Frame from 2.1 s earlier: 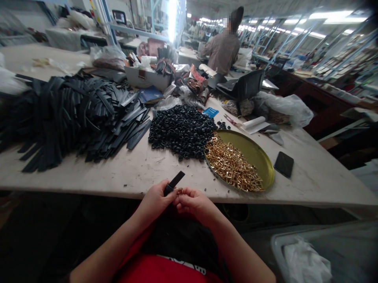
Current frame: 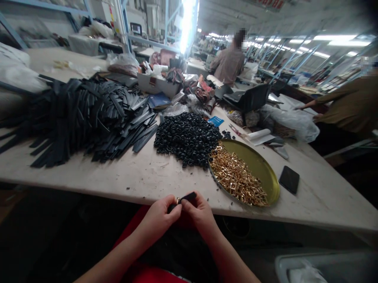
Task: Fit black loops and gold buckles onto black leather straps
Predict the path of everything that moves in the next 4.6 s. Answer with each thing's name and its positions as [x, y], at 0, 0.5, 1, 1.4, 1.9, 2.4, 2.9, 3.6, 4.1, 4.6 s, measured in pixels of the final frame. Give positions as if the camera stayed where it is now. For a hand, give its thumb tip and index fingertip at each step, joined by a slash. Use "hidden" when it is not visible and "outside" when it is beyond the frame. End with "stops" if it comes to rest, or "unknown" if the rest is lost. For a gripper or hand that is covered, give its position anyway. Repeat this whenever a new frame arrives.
black leather strap: [184, 199] [184, 189] [180, 185] [177, 193] [177, 192] [181, 197] [180, 196] [173, 208] [176, 203] [177, 208]
gold buckle: [178, 200] [178, 190] hidden hidden hidden hidden [175, 196] [181, 202] hidden hidden
small black loop: hidden hidden [205, 169] [200, 177] [187, 189] [187, 195] [182, 197] [177, 205] [180, 203] hidden
left hand: [181, 205]/[175, 214] [183, 190]/[176, 198] [182, 183]/[182, 190] [180, 193]/[178, 200] [180, 193]/[181, 194] [187, 196]/[183, 206] [178, 198]/[178, 192] [178, 209]/[174, 211] [177, 204]/[179, 202] [179, 209]/[182, 209]
right hand: [182, 202]/[184, 203] [182, 189]/[183, 192] [207, 169]/[206, 171] [202, 179]/[199, 177] [189, 192]/[187, 189] [189, 193]/[191, 192] [190, 189]/[183, 194] [181, 207]/[183, 208] [181, 197]/[181, 196] [183, 207]/[181, 206]

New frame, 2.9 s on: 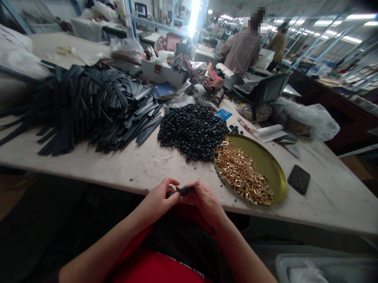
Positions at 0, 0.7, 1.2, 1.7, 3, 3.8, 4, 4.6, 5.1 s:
black leather strap: [182, 191] [174, 202] [178, 198] [179, 202] [158, 169] stops
gold buckle: [177, 189] [183, 196] hidden hidden [182, 171] stops
small black loop: [184, 191] [178, 199] [182, 197] hidden [178, 170] stops
black leather strap: hidden hidden hidden hidden [131, 130] [171, 203] [175, 199] [187, 186] [182, 186]
small black loop: hidden hidden hidden hidden hidden [192, 173] [185, 186] [183, 187] hidden
left hand: [180, 193]/[180, 186] [180, 204]/[176, 205] [179, 200]/[181, 197] [181, 204]/[184, 204] [136, 130]/[129, 126] [179, 194]/[183, 194] [180, 192]/[182, 200] [182, 189]/[184, 180] [183, 187]/[184, 193]
right hand: [192, 185]/[185, 189] [182, 203]/[185, 203] [184, 192]/[183, 191] [184, 202]/[183, 201] [193, 160]/[191, 158] [192, 174]/[190, 173] [189, 183]/[186, 182] [184, 186]/[182, 188] [228, 169]/[228, 171]

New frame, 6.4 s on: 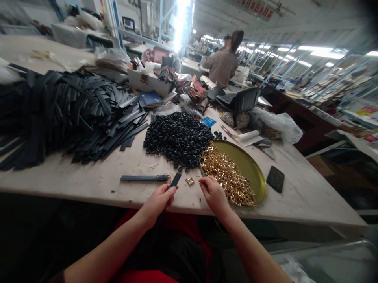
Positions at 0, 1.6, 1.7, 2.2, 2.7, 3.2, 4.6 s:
black leather strap: [169, 193] [163, 194] [162, 195] [167, 190] [176, 202] [174, 207] [166, 191]
gold buckle: [190, 181] [175, 196] [173, 195] [178, 190] [171, 200] [166, 211] hidden
left hand: [177, 187]/[178, 190] [175, 194]/[173, 198] [175, 194]/[172, 197] [174, 187]/[176, 194] [174, 206]/[176, 212] [175, 214]/[170, 221] [170, 191]/[170, 194]
right hand: [201, 182]/[198, 182] [173, 197]/[174, 204] [173, 200]/[173, 204] [180, 193]/[178, 188] [175, 200]/[175, 197] [175, 208]/[174, 210] [186, 170]/[186, 173]

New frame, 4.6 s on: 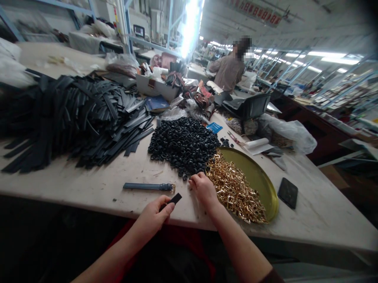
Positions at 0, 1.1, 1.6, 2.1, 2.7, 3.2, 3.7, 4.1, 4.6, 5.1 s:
black leather strap: [171, 203] [172, 222] [175, 214] [167, 224] [169, 237] [169, 240] [169, 233] [169, 234] [169, 242] [163, 254]
small black loop: hidden hidden [161, 217] [164, 224] [165, 245] [169, 243] [169, 234] [168, 240] [165, 248] hidden
gold buckle: hidden hidden [169, 211] [177, 217] [183, 227] hidden hidden hidden hidden hidden
small black loop: [190, 180] [181, 219] [174, 215] [170, 224] [175, 239] hidden hidden hidden hidden hidden
left hand: [175, 203]/[175, 206] [177, 223]/[176, 233] [172, 216]/[172, 207] [174, 225]/[171, 225] [172, 247]/[173, 239] [173, 250]/[175, 241] [175, 239]/[176, 232] [173, 241]/[172, 237] [168, 250]/[172, 243] [162, 260]/[172, 246]
right hand: [192, 179]/[191, 183] [183, 216]/[184, 213] [185, 205]/[177, 210] [176, 222]/[178, 224] [171, 239]/[176, 230] [175, 233]/[176, 233] [174, 229]/[175, 228] [174, 238]/[172, 232] [171, 240]/[171, 239] [170, 248]/[169, 251]

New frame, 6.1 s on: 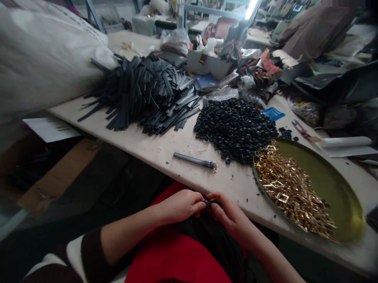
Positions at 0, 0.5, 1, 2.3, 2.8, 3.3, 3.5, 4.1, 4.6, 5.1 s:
black leather strap: [207, 203] [210, 206] [199, 165] [194, 156] stops
black leather strap: hidden hidden hidden [218, 181] [197, 190] [206, 171] [216, 171] [227, 194] [216, 177] [223, 184]
small black loop: hidden hidden hidden hidden [226, 159] [227, 165] [226, 169] [225, 194] hidden hidden
left hand: [205, 207]/[204, 215] [210, 217]/[208, 223] [202, 170]/[199, 168] [215, 186]/[215, 175] [209, 172]/[211, 175] [213, 167]/[215, 170] [220, 170]/[219, 179] [226, 195]/[222, 195] [221, 175]/[214, 186] [227, 183]/[215, 192]
right hand: [213, 206]/[208, 200] [216, 211]/[210, 202] [209, 170]/[209, 168] [212, 193]/[200, 189] [231, 161]/[227, 160] [226, 165]/[227, 165] [228, 168]/[229, 174] [226, 200]/[225, 193] [268, 161]/[266, 159] [259, 158]/[263, 157]

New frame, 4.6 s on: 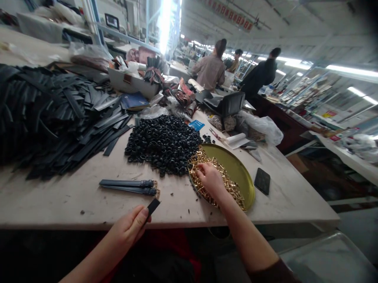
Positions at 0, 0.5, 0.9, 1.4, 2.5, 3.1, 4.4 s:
black leather strap: [148, 212] [156, 217] [151, 229] [149, 218] [155, 214] [152, 231] [140, 208]
gold buckle: hidden [192, 166] [192, 166] [157, 211] [147, 219] [144, 235] hidden
left hand: [150, 209]/[148, 224] [158, 216]/[151, 231] [151, 231]/[147, 240] [151, 219]/[155, 227] [151, 224]/[148, 233] [150, 240]/[139, 256] [144, 210]/[148, 203]
right hand: [196, 172]/[195, 170] [191, 170]/[195, 168] [194, 171]/[194, 171] [159, 212]/[160, 211] [155, 213]/[154, 218] [150, 235]/[153, 237] [146, 204]/[149, 202]

